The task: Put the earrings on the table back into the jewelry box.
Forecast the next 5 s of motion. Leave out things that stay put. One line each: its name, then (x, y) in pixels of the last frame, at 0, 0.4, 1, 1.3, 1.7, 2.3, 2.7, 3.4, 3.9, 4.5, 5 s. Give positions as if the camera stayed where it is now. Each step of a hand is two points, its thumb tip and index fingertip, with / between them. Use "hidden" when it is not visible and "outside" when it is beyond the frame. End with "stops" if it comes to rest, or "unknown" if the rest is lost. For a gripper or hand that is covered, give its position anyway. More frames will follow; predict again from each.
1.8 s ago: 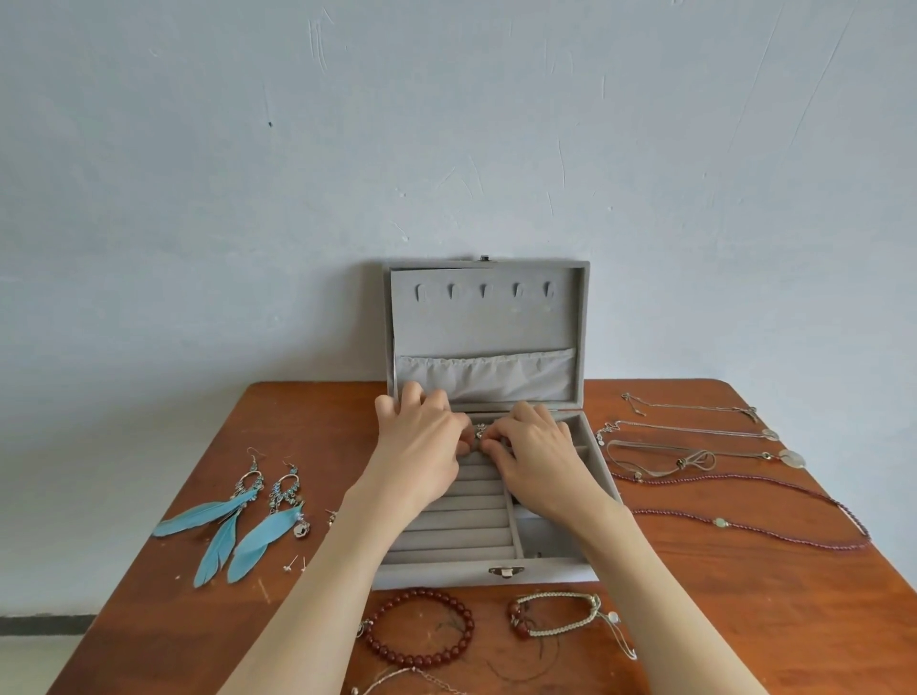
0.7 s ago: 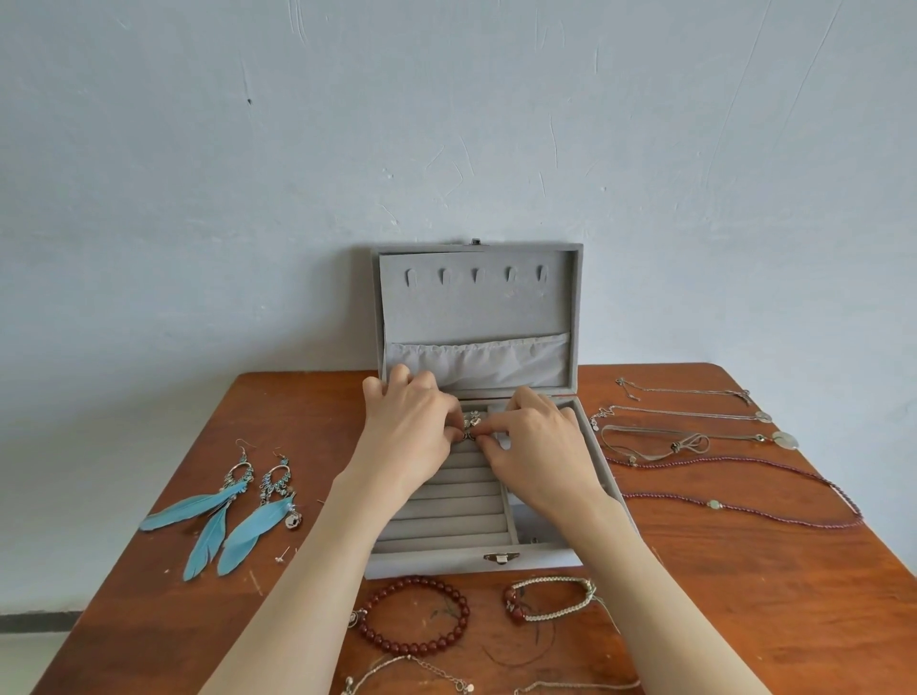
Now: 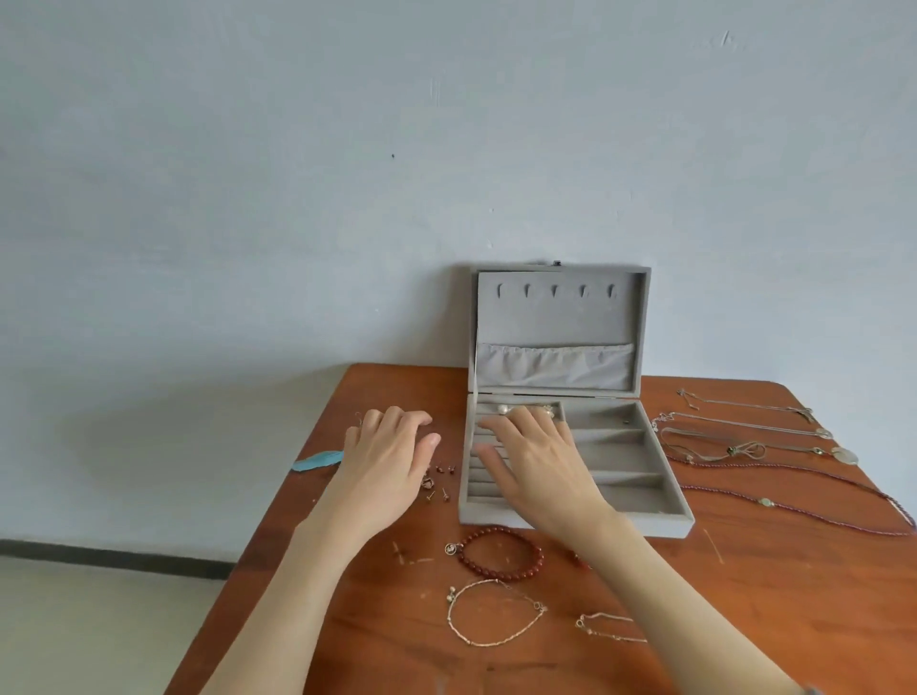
silver ring drop earring: (428, 483) (413, 473) (393, 460) (415, 436) hidden hidden hidden (515, 408) stops
silver ring drop earring: hidden (424, 482) (419, 460) (461, 452) (555, 463) (557, 445) (545, 468) (546, 432) (554, 443) hidden hidden
left hand: (433, 429)/(430, 408) (402, 453)/(411, 433) (403, 448)/(403, 441) (431, 436)/(418, 438) (520, 451)/(508, 452) (520, 418)/(541, 418) (520, 410)/(515, 413) (518, 401)/(522, 398) (513, 398)/(524, 391) (520, 396)/(523, 394) (519, 394)/(522, 383)
right hand: (479, 443)/(485, 438) (435, 448)/(431, 445) (418, 442)/(421, 439) (459, 426)/(457, 432) (544, 436)/(544, 442) (556, 433)/(553, 423) (542, 448)/(536, 450) (560, 423)/(545, 422) (551, 416)/(542, 417) (515, 422)/(513, 415) (515, 418)/(510, 422)

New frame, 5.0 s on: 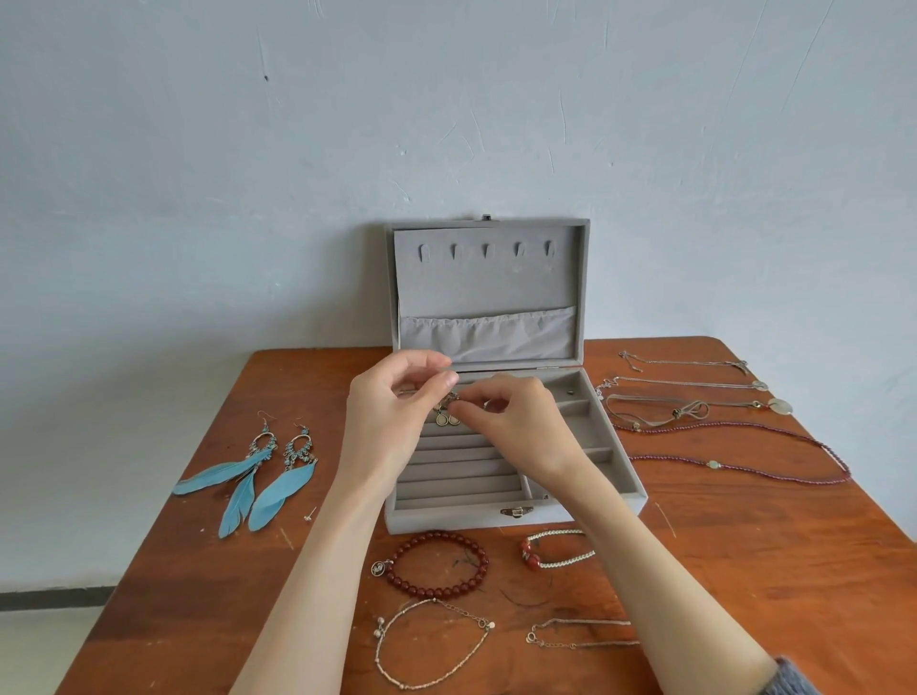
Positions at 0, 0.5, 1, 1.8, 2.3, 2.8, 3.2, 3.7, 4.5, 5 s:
silver ring drop earring: (447, 400) (469, 404) (471, 413) (474, 425) stops
silver ring drop earring: hidden (474, 423) (499, 427) stops
small dark stud earring: (360, 473) (360, 473) (360, 473) (360, 473) (360, 473) (360, 473) (360, 473) (360, 473) (364, 472) (379, 436)
small dark stud earring: (376, 471) (376, 471) (376, 471) (376, 471) (376, 471) (376, 471) (376, 471) (376, 471) (400, 431) (463, 414)
left hand: (452, 374)/(455, 362) (465, 399)/(479, 389) (484, 402)/(491, 400) (464, 399)/(470, 411) (488, 409)/(479, 407) (470, 404)/(480, 405) (480, 396)/(479, 393) (343, 430)/(352, 425) (377, 461)/(379, 446) (377, 419)/(383, 425)
right hand: (449, 402)/(445, 407) (474, 422)/(479, 438) (531, 385)/(534, 409) (528, 377)/(516, 405) (528, 375)/(525, 403) (530, 387)/(522, 391) (510, 388)/(505, 392) (368, 436)/(366, 431) (398, 429)/(395, 437) (463, 407)/(457, 418)

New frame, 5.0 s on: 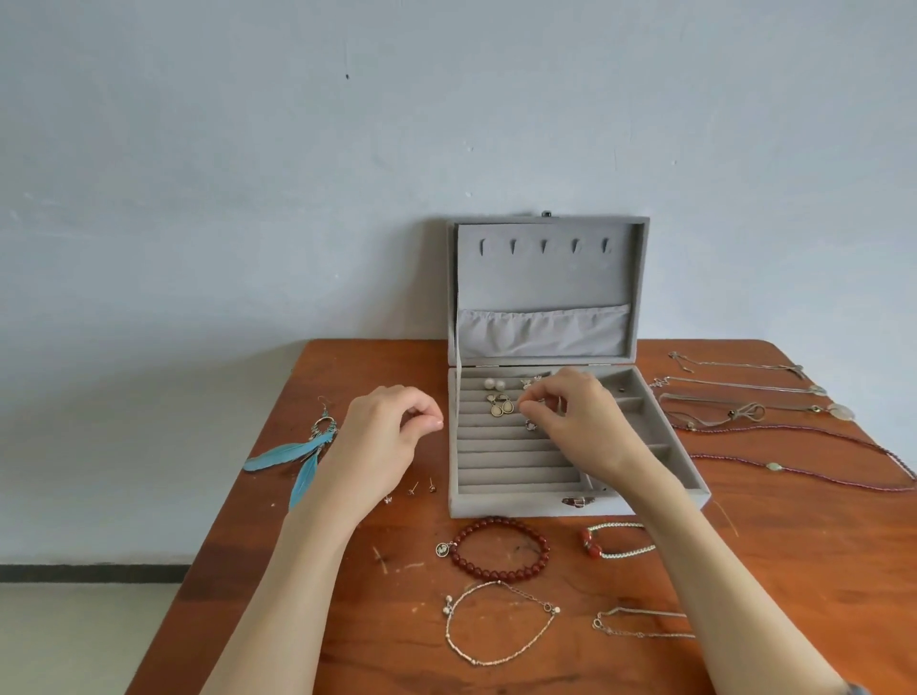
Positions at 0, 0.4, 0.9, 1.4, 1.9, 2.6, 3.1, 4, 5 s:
small dark stud earring: (441, 423) (497, 412) (503, 417) (503, 419) (499, 422) stops
small dark stud earring: (519, 406) (509, 414) (513, 417) (512, 418) (507, 421) stops
small silver stud earring: (413, 489) (413, 489) (413, 489) (413, 489) (413, 489) (413, 489) (374, 500) (474, 436) (502, 432)
small silver stud earring: (433, 486) (433, 486) (433, 486) (433, 486) (433, 486) (433, 486) (387, 496) (512, 431) (511, 432)
left hand: (437, 407)/(442, 413) (486, 398)/(500, 396) (496, 398)/(504, 397) (502, 408)/(501, 402) (501, 418)/(500, 414) (385, 452)/(401, 432) (380, 484)/(380, 467) (474, 424)/(476, 420) (508, 413)/(507, 405)
right hand: (520, 399)/(514, 410) (508, 403)/(502, 402) (516, 405)/(511, 406) (511, 406)/(508, 404) (530, 411)/(493, 404) (453, 448)/(449, 443) (388, 516)/(387, 521) (514, 420)/(509, 423) (507, 412)/(508, 406)

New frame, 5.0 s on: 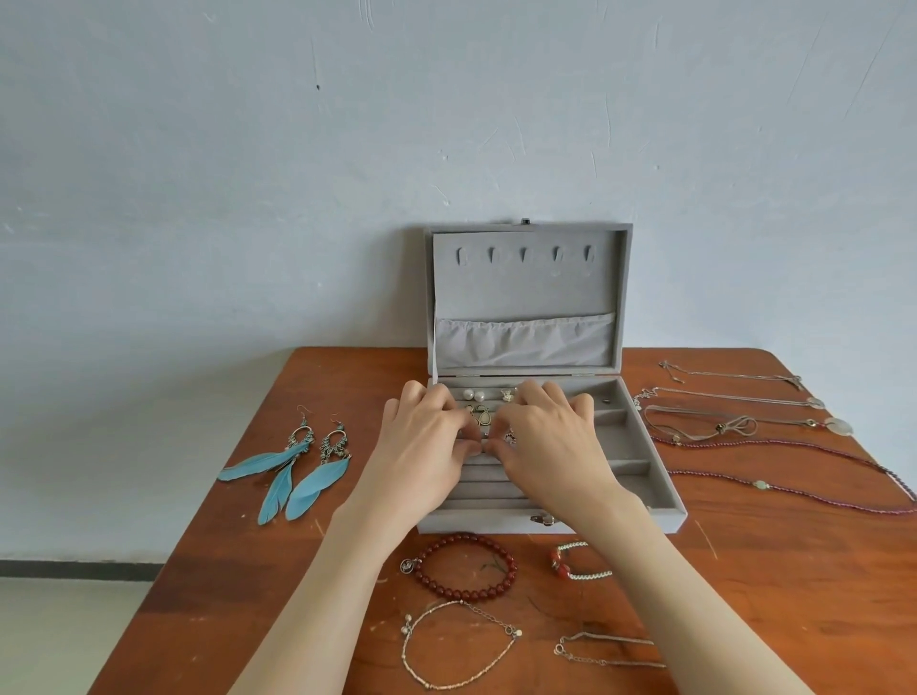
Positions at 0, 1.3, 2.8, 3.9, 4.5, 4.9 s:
small pearl stud earring: hidden (374, 507) (450, 487) (514, 445) (515, 449) (516, 456)
small pearl stud earring: hidden (386, 503) (511, 471) (524, 444) (528, 448) (529, 456)
left hand: (484, 426)/(485, 416) (375, 488)/(386, 460) (451, 474)/(451, 474) (516, 427)/(509, 419) (521, 444)/(528, 424) (514, 470)/(520, 433)
right hand: (481, 424)/(485, 418) (386, 479)/(387, 464) (505, 460)/(507, 470) (524, 433)/(524, 440) (545, 454)/(530, 468) (550, 487)/(542, 494)

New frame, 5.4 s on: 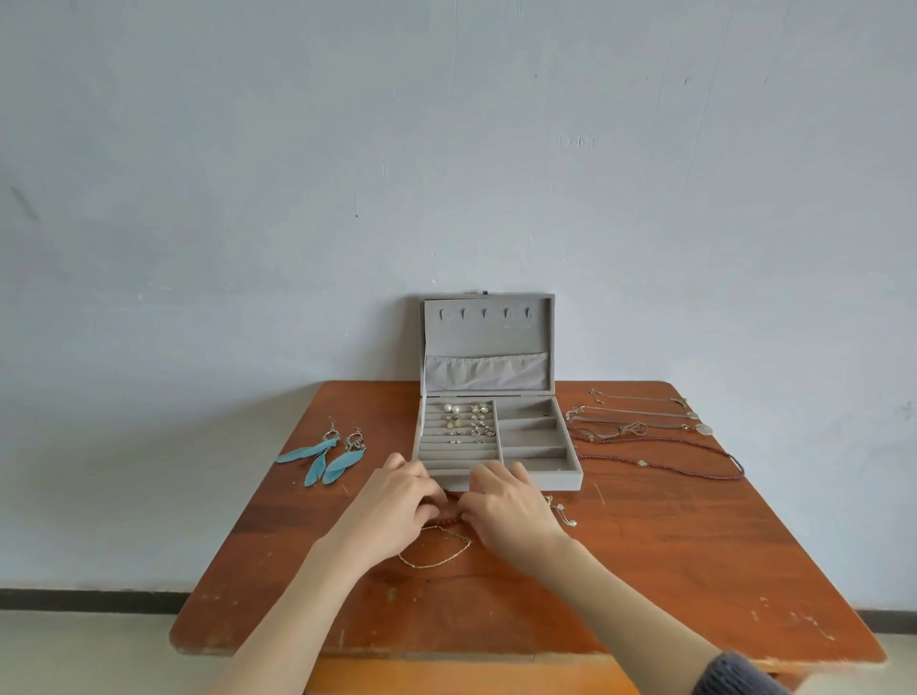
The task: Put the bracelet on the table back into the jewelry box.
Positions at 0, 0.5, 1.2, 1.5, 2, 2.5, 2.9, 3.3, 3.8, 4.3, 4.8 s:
dark red bead bracelet: (449, 513) (453, 446) (523, 401) (520, 410) stops
cream cord bracelet with red bead: (553, 507) (553, 507) (553, 507) (553, 507) (553, 507) (553, 507) (553, 507) (553, 507) (527, 508) (536, 461) (528, 426)
left hand: (446, 493)/(455, 483) (440, 441)/(440, 441) (503, 390)/(505, 387) (503, 394)/(505, 393) (511, 398)/(512, 396) (508, 409)/(517, 409) (511, 409)/(518, 406) (510, 428)/(509, 415) (521, 508)/(522, 498) (519, 446)/(522, 447) (515, 411)/(512, 411)
right hand: (467, 546)/(471, 541) (474, 424)/(465, 431) (544, 392)/(543, 391) (539, 396)/(538, 392) (544, 396)/(537, 398) (544, 410)/(544, 410) (543, 411)/(544, 409) (544, 432)/(539, 423) (547, 525)/(542, 522) (559, 451)/(551, 455) (544, 412)/(539, 415)

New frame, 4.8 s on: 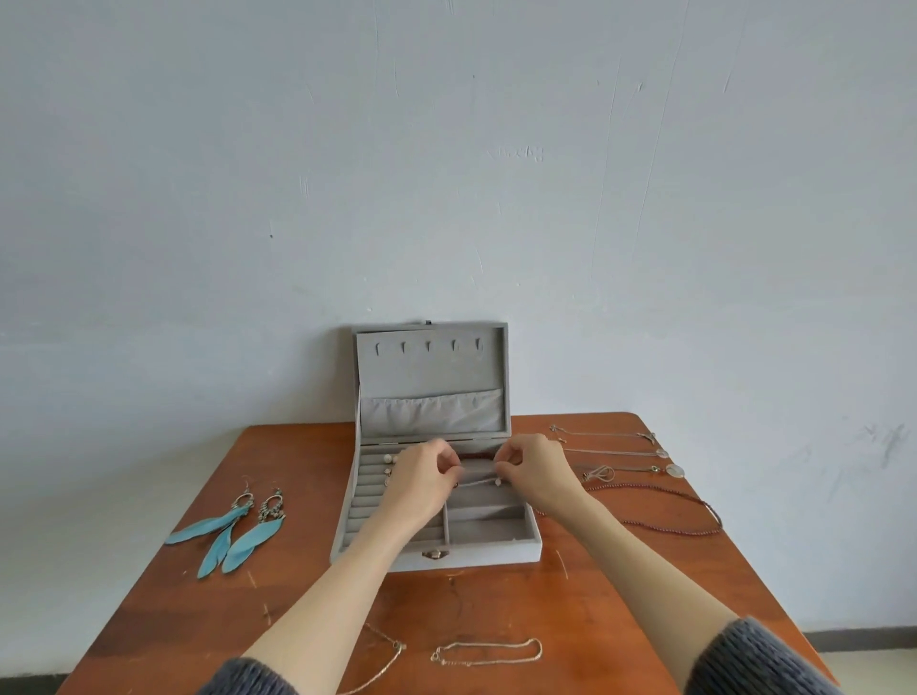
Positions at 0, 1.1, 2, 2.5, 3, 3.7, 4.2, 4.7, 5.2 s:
thin silver chain bracelet: (487, 652) (487, 652) (491, 642) (502, 533) (490, 516) (482, 540) stops
silver beaded charm bracelet: (374, 658) (374, 658) (374, 658) (374, 658) (374, 658) (374, 658) (391, 656) (454, 602) (474, 513)
left hand: (464, 462)/(460, 462) (474, 585)/(477, 575) (457, 604)/(462, 614) (466, 524)/(470, 517) (465, 503)/(459, 502) (428, 530)/(431, 528) (395, 661)/(386, 668) (448, 603)/(445, 619) (439, 490)/(445, 491)
right hand: (497, 461)/(492, 465) (504, 583)/(492, 571) (522, 606)/(519, 627) (527, 539)/(524, 533) (520, 505)/(516, 509) (499, 522)/(493, 520) (437, 633)/(423, 623) (445, 617)/(463, 574) (501, 496)/(500, 501)

